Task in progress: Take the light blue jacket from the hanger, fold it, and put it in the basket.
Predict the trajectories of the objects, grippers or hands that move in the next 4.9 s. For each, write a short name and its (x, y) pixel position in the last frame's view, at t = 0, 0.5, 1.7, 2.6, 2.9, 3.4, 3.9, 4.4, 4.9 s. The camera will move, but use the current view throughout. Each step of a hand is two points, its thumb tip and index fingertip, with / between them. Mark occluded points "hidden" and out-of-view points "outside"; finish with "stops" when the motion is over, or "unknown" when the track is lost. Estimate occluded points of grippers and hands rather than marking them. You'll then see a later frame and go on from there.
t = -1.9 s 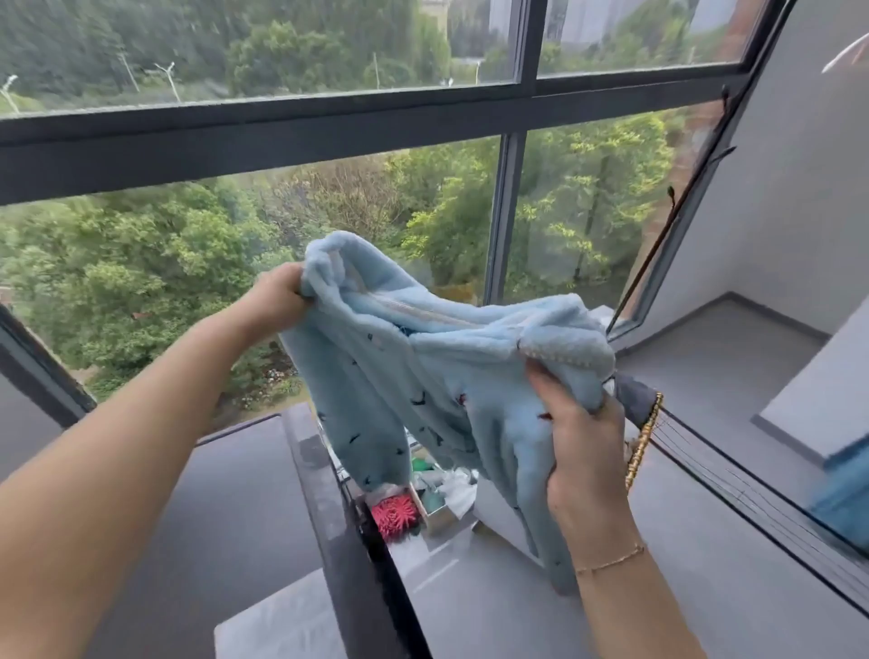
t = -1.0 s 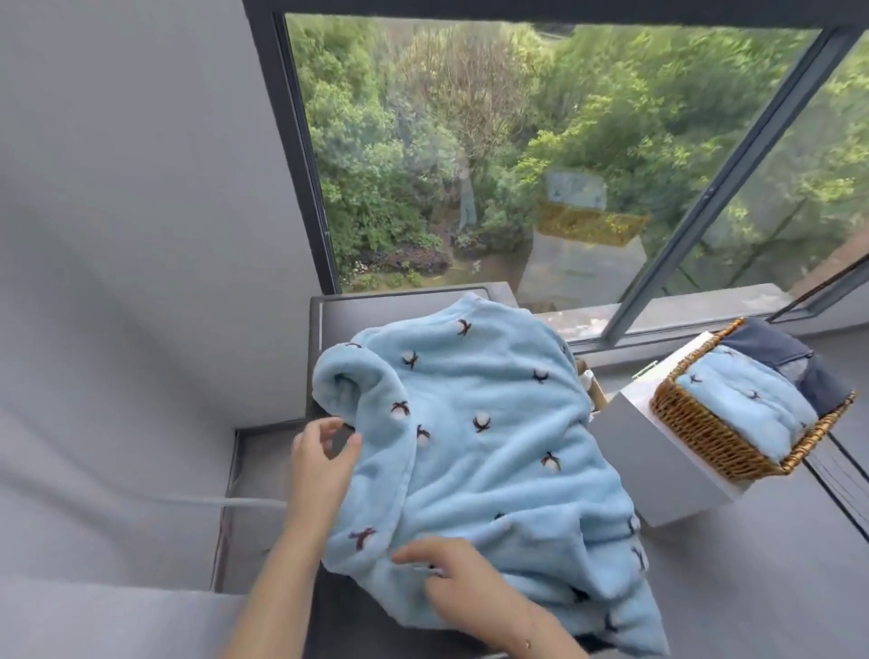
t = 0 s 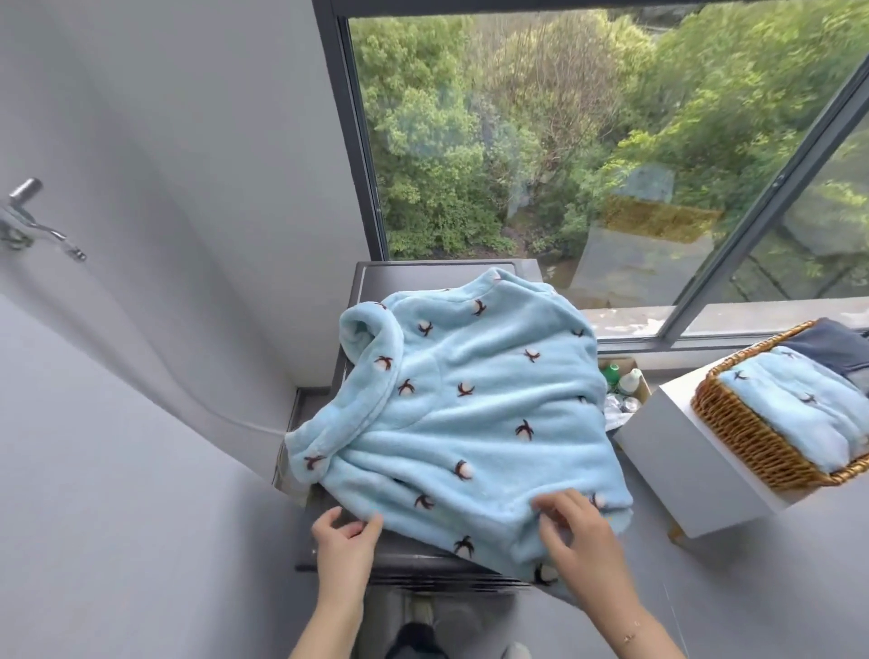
light blue fleece jacket: (462, 414) (475, 436) (467, 418) (441, 415) (441, 405) (442, 428) (439, 426) (422, 406) (449, 424)
left hand: (380, 518)/(341, 516) (344, 480)/(366, 463) (357, 444)/(355, 459) (323, 453)/(315, 470) (286, 427)/(285, 445) (294, 490)/(287, 493) (339, 515)/(325, 525) (284, 436)/(306, 431) (338, 479)/(343, 498)
right hand: (540, 521)/(525, 510) (579, 541)/(563, 545) (586, 467)/(582, 475) (548, 455)/(542, 456) (603, 416)/(599, 414) (589, 459)/(590, 444) (555, 475)/(541, 497) (581, 380)/(575, 384) (618, 469)/(603, 456)

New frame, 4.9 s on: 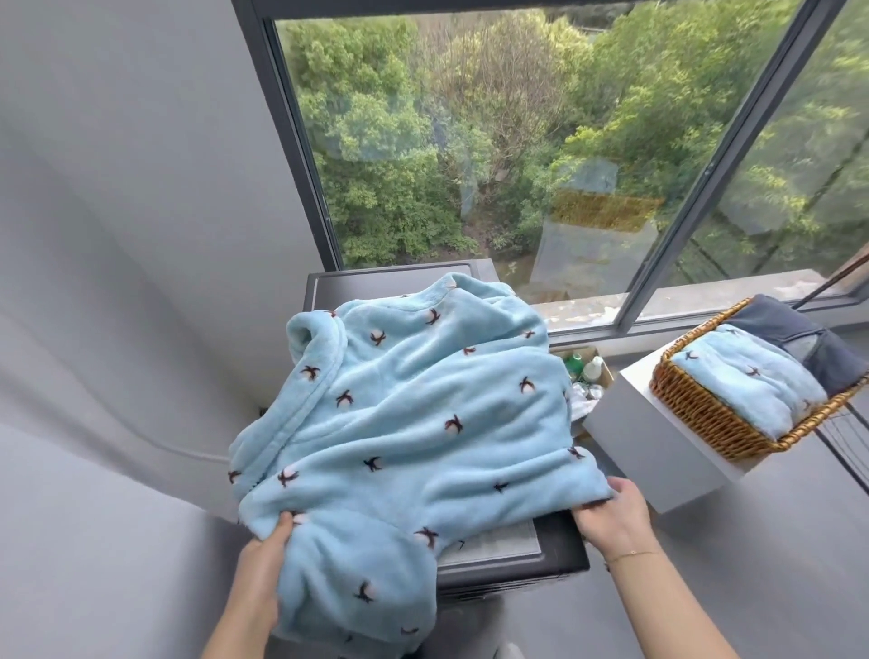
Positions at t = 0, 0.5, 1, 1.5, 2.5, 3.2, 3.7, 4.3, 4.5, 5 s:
light blue fleece jacket: (414, 435) (406, 406) (354, 265) (419, 390) (410, 378) (414, 369) (395, 375) (397, 387) (404, 383) (423, 379)
left hand: (299, 506)/(307, 525) (303, 443)/(351, 461) (220, 250)/(264, 255) (304, 454)/(303, 480) (332, 441)/(329, 464) (281, 413)/(267, 413) (268, 411)/(265, 427) (359, 385)/(312, 354) (364, 384)/(313, 358) (338, 435)/(352, 413)
right hand: (583, 464)/(570, 451) (555, 414)/(542, 398) (551, 200)/(514, 191) (576, 423)/(590, 423) (500, 469)/(484, 458) (462, 478)/(462, 478) (500, 432)/(486, 458) (458, 407)/(461, 424) (501, 373)/(503, 375) (637, 386)/(599, 392)

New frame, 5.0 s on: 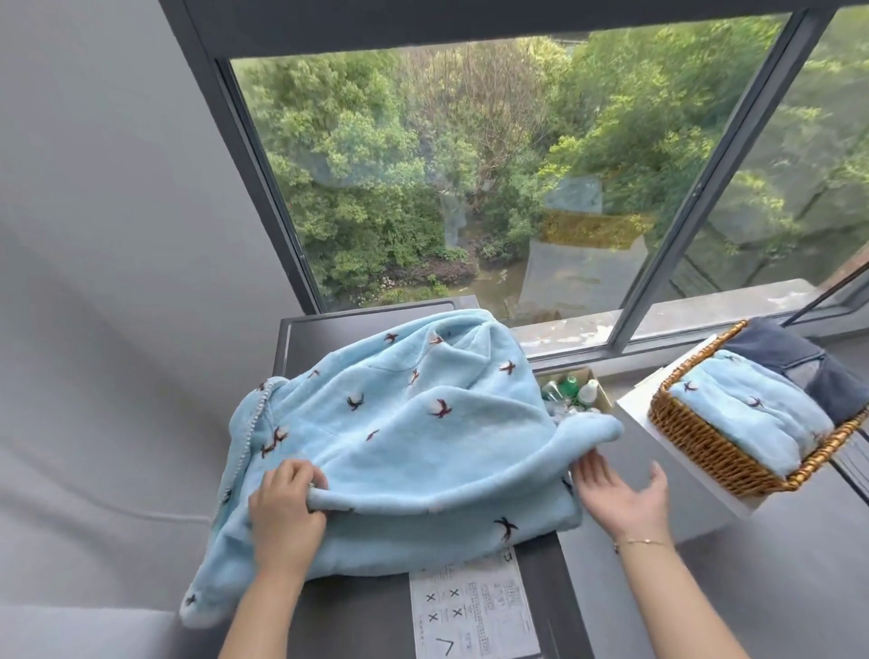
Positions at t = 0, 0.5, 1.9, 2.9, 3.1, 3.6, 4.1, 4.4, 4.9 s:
light blue fleece jacket: (401, 448) (409, 452) (411, 451) (407, 410) (407, 409) (415, 410) (405, 442) (394, 444) (372, 427)
left hand: (305, 521)/(321, 494) (334, 531)/(363, 502) (362, 384)/(358, 374) (312, 322)/(299, 336) (326, 337)/(315, 351) (316, 326)/(320, 333) (299, 428)/(312, 415) (329, 405)/(324, 414) (309, 402)/(314, 387)
right hand: (636, 447)/(595, 451) (598, 420)/(603, 408) (550, 400)/(543, 387) (490, 342)/(497, 344) (512, 304)/(514, 333) (532, 357)/(531, 360) (570, 437)/(562, 442) (543, 403)/(533, 386) (452, 387)/(445, 396)

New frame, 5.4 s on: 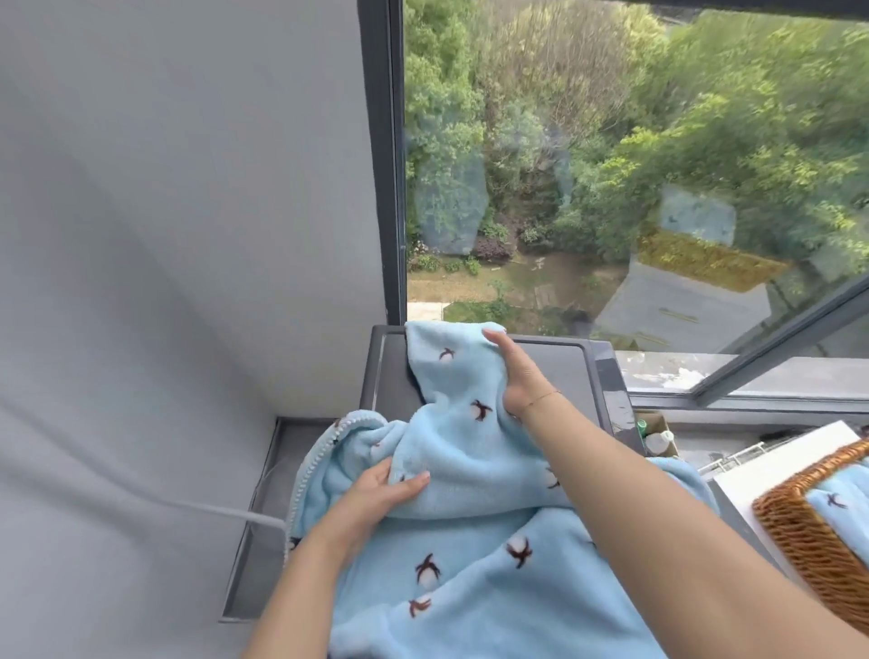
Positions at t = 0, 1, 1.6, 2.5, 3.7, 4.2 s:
light blue fleece jacket: (475, 523) outside (524, 596) (554, 557) (661, 574) (593, 584)
left hand: (439, 478)/(434, 462) (474, 652)/(475, 619) (498, 535)/(503, 485) (587, 502)/(577, 507) (677, 509)/(652, 484) (725, 570)/(697, 533)
right hand: (475, 328)/(456, 355) outside (817, 598)/(790, 584) (722, 566)/(697, 542) (754, 497)/(758, 513) (743, 612)/(745, 619)

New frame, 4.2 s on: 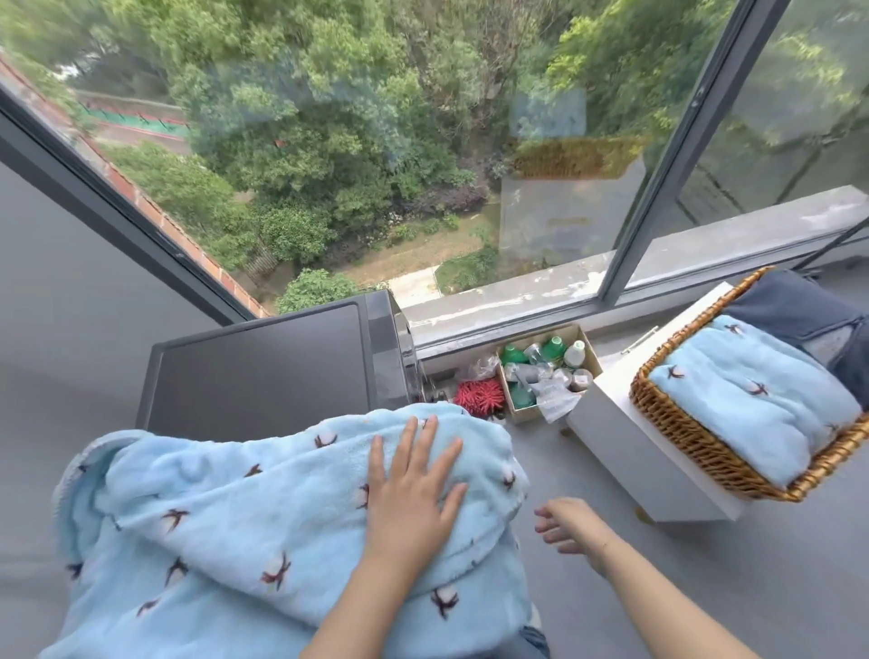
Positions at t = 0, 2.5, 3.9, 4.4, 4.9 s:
light blue fleece jacket: (312, 543) (294, 554) (310, 550) (301, 557) (268, 562)
left hand: (461, 490)/(454, 459) (172, 606)/(169, 610) (419, 607)/(455, 524) (159, 390)/(178, 360) (267, 443)/(261, 492)
right hand: (539, 514)/(540, 521) (254, 596)/(280, 554) (530, 463)/(505, 468) (503, 432)/(479, 428) (360, 520)/(336, 521)

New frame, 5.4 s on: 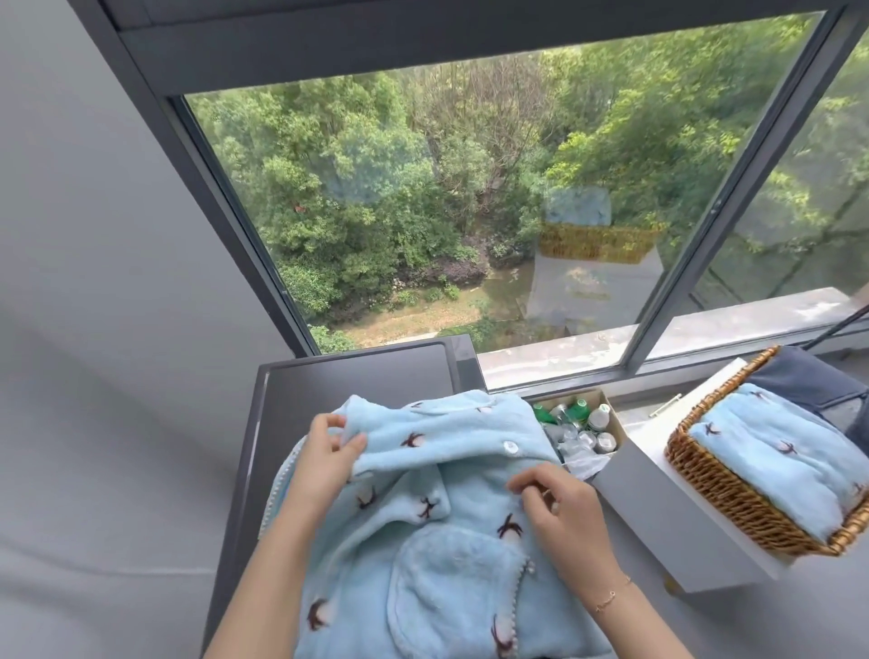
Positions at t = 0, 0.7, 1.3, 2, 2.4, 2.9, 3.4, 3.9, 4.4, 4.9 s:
light blue fleece jacket: (428, 530) (424, 532) (427, 524) (427, 544) (421, 564) (422, 565) (405, 583) (408, 579) (422, 596) (317, 458)
left hand: (367, 438)/(353, 426) (387, 397)/(384, 383) (405, 412)/(406, 420) (374, 418)/(365, 429) (363, 445)/(341, 471) (381, 599)/(329, 608) (312, 617)/(336, 605) (299, 631)/outside (327, 654)/(343, 651) (235, 456)/(229, 457)
right hand: (528, 487)/(508, 494) (482, 490)/(469, 478) (485, 472)/(475, 467) (449, 415)/(442, 411) (401, 443)/(443, 445) (348, 469)/(356, 468) (329, 473)/(335, 472) (316, 471)/(342, 448) (338, 492)/(357, 490) (367, 324)/(379, 350)

